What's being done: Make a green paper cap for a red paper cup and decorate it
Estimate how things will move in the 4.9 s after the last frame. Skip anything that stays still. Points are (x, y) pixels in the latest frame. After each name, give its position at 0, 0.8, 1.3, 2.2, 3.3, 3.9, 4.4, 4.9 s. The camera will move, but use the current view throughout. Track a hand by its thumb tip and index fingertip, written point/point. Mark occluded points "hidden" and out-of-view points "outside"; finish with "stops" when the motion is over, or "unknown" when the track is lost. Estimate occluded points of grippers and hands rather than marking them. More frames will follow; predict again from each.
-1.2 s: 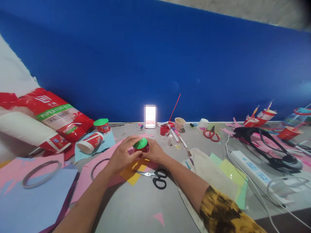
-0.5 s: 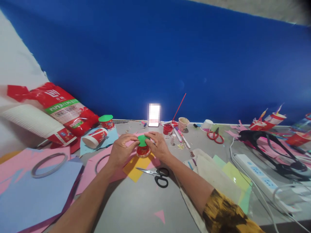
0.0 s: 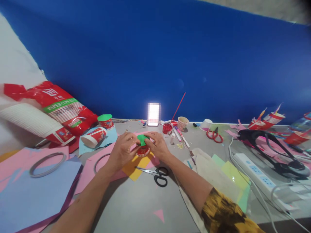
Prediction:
red paper cup with green paper cap: (142, 145) (142, 144) (142, 145) (142, 145) (141, 144) (142, 143) (140, 141) (137, 142)
left hand: (141, 145)/(141, 146) (138, 144)/(138, 150) (136, 138)/(140, 135) (136, 140)/(140, 137) unknown
right hand: (145, 140)/(142, 135) (144, 141)/(142, 136) (144, 141)/(142, 135) (145, 142)/(143, 136) (142, 145)/(143, 134) (148, 141)/(147, 133) (156, 145)/(152, 133) (147, 150)/(149, 153)

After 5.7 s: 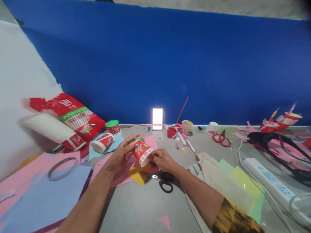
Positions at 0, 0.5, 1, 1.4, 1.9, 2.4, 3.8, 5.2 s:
red paper cup with green paper cap: (142, 151) (144, 150) (147, 144) (145, 145) (150, 153) stops
left hand: (135, 141)/(140, 134) (140, 143)/(143, 135) (140, 141)/(138, 133) (149, 149)/(142, 136) (152, 157)/(147, 137) (147, 148)/(149, 139) (152, 157)/(150, 139) (152, 157)/(149, 139)
right hand: (148, 156)/(148, 165) (151, 156)/(150, 163) (155, 150)/(152, 156) (158, 150)/(154, 148) (153, 147)/(153, 140) (153, 148)/(151, 143) (152, 151)/(152, 141) (152, 152)/(151, 141)

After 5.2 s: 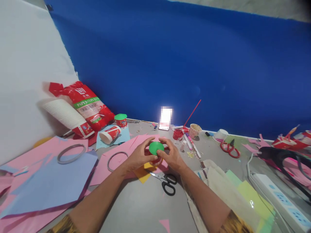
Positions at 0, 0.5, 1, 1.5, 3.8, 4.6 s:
red paper cup with green paper cap: (156, 152) (156, 153) (156, 153) (152, 145) (144, 137) (145, 139)
left hand: (158, 156)/(156, 138) (156, 149)/(155, 138) (154, 144)/(155, 138) (154, 147)/(151, 136) (141, 137)/(145, 133) (142, 139)/(146, 135)
right hand: (158, 151)/(158, 140) (160, 147)/(161, 139) (163, 142)/(162, 139) (168, 137)/(166, 141) (177, 166)/(180, 164) (194, 149)/(197, 148)

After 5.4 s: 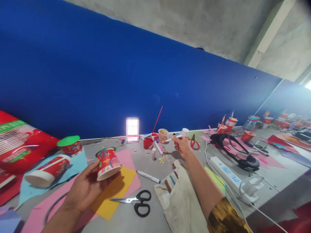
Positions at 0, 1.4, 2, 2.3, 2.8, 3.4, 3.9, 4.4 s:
white marker with red tip: (178, 137) hidden (143, 131) (133, 149) (130, 154) (138, 151) (127, 162) (122, 165)
left hand: (102, 161)/(110, 155) (104, 162)/(113, 158) (102, 162)/(112, 160) (98, 160)/(112, 158) (101, 160)/(113, 160) (104, 161)/(113, 160) (105, 161)/(110, 161) (107, 161)/(109, 163)

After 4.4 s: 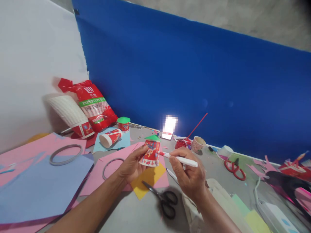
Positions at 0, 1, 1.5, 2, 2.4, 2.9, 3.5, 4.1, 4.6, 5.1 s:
white marker with red tip: (179, 159) (177, 162) (179, 159) (179, 160) (180, 157) (179, 160) (179, 160) (177, 164) (181, 165) (182, 161)
right hand: (173, 156)/(170, 159) (170, 157)/(166, 162) (174, 155)/(171, 162) (172, 157)/(169, 164) (176, 153)/(173, 158) (173, 155)/(170, 161) (174, 156)/(171, 161) (171, 159)/(167, 167) (173, 161)/(169, 166) (176, 156)/(172, 162)

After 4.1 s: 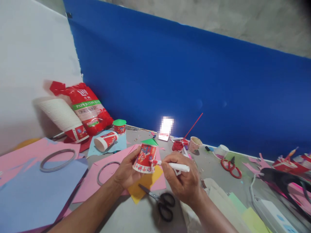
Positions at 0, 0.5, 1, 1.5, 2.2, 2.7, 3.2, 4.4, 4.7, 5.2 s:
white marker with red tip: (173, 166) (176, 167) (178, 162) (179, 160) (177, 158) (176, 157) (178, 157) (181, 154) (180, 157) (179, 161)
left hand: (143, 147)/(149, 150) (142, 147)/(150, 148) (141, 147)/(151, 151) (141, 146)/(154, 151) (140, 144)/(154, 149) (145, 151)/(155, 154) stops
right hand: (166, 161)/(163, 169) (168, 162)/(164, 168) (171, 157)/(168, 164) (174, 154)/(171, 159) (171, 154)/(168, 158) (170, 154)/(168, 158) (172, 153)/(169, 159) (176, 150)/(173, 155) (173, 153)/(170, 158) (171, 156)/(168, 162)

